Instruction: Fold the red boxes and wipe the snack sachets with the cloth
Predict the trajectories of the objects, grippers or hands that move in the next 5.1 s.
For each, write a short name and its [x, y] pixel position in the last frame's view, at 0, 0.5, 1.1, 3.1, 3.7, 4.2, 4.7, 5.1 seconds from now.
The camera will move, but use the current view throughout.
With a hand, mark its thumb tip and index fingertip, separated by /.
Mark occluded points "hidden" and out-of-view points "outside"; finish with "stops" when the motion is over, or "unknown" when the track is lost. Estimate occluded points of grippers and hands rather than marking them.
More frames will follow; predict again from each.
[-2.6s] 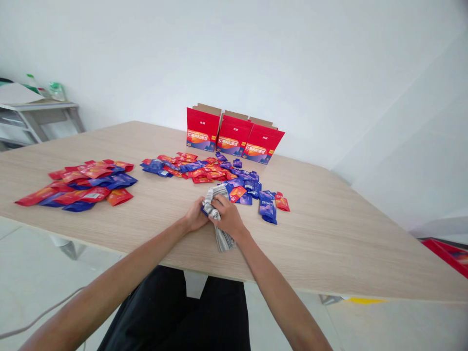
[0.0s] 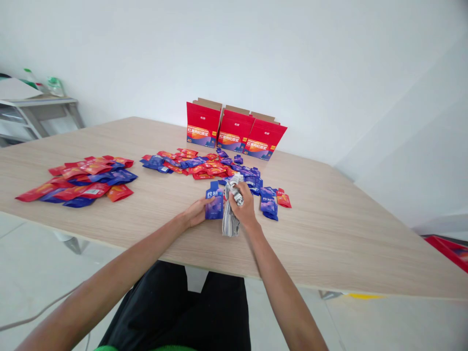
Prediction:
striped grey and white cloth: [232, 206] [215, 211] [213, 216] [221, 218] stops
blue snack sachet: [214, 203] [218, 188] [214, 189] [136, 155] [112, 161] [91, 165] stops
left hand: [217, 199]/[219, 197] [212, 195]/[216, 197] [210, 192]/[215, 198] [146, 155]/[142, 152] unknown
right hand: [230, 194]/[227, 188] [210, 215]/[204, 209] [206, 219]/[201, 214] [212, 214]/[206, 208] [211, 214]/[206, 208] [211, 213]/[205, 206] stops

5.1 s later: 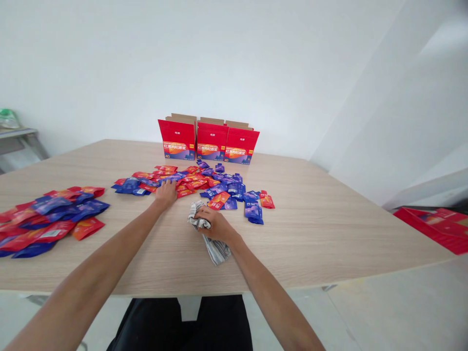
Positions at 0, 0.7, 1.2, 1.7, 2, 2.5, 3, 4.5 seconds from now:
striped grey and white cloth: [208, 232] [210, 223] [207, 226] [212, 223] [198, 229] [196, 230] [202, 227] [206, 227]
red snack sachet: [160, 190] [193, 216] [193, 227] [195, 225] [194, 227] [192, 230] [190, 233] [188, 228]
left hand: [176, 190]/[177, 184] [194, 209]/[197, 208] [197, 213]/[200, 218] [196, 211]/[201, 217] [195, 214]/[197, 218] [196, 217]/[197, 220] [194, 214]/[197, 217] [193, 212]/[195, 214]
right hand: [197, 229]/[191, 222] [203, 218]/[198, 211] [200, 226]/[192, 218] [204, 219]/[198, 211] [193, 237]/[186, 232] [192, 240]/[184, 235] [194, 234]/[188, 227] [196, 228]/[190, 224]

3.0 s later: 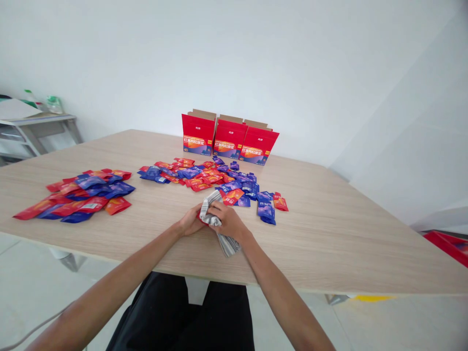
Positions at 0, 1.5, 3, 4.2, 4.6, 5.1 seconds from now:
striped grey and white cloth: [216, 217] [220, 218] [212, 220] [215, 219] [210, 222] [206, 227]
red snack sachet: [204, 221] [203, 217] hidden [204, 224] [200, 227] [205, 202]
right hand: [208, 223]/[203, 216] [211, 218]/[206, 213] [206, 225]/[200, 218] [207, 221]/[201, 216] [205, 228]/[199, 224] [202, 236]/[196, 232]

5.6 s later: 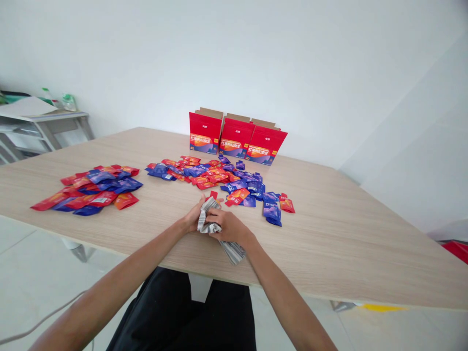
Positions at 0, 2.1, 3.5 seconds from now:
red snack sachet: [212, 202] [128, 173] [128, 173]
blue snack sachet: [158, 169] [158, 169] [165, 162]
left hand: [206, 194]/[223, 202] [144, 161]/[143, 158] [162, 163]/[161, 167]

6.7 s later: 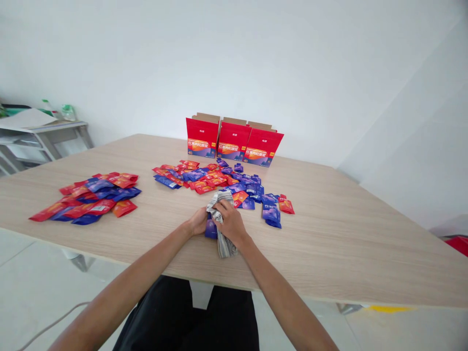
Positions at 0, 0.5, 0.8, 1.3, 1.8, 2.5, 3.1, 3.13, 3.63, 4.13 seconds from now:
striped grey and white cloth: [222, 220] [221, 223] [213, 227] [220, 226] [231, 214] [213, 222] stops
blue snack sachet: [211, 228] [211, 211] [212, 202] [212, 218] [217, 217] [218, 206] [218, 199] stops
right hand: [213, 217]/[208, 209] [212, 218]/[206, 212] [206, 232]/[201, 230] [213, 209]/[211, 208] [230, 199]/[228, 200] [207, 229]/[202, 225] stops

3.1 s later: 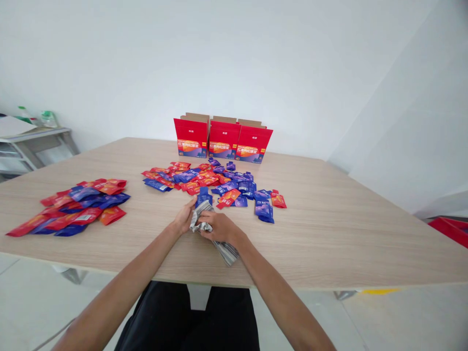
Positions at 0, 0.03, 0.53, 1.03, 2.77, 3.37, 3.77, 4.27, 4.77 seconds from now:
striped grey and white cloth: [206, 225] [206, 225] [205, 227] [206, 225] [215, 227] [215, 226] [218, 223] [219, 222] [221, 217]
blue snack sachet: [204, 199] [204, 199] [206, 200] [206, 200] [97, 184] stops
red snack sachet: [195, 190] [195, 190] [195, 190] [195, 190] [195, 190] [199, 189] [194, 196] [197, 196] [208, 211]
right hand: [201, 230]/[196, 227] [201, 229]/[196, 225] [200, 231]/[194, 230] [201, 228]/[194, 226] [205, 217]/[201, 212] [205, 217]/[201, 213] [208, 212]/[205, 207] stops

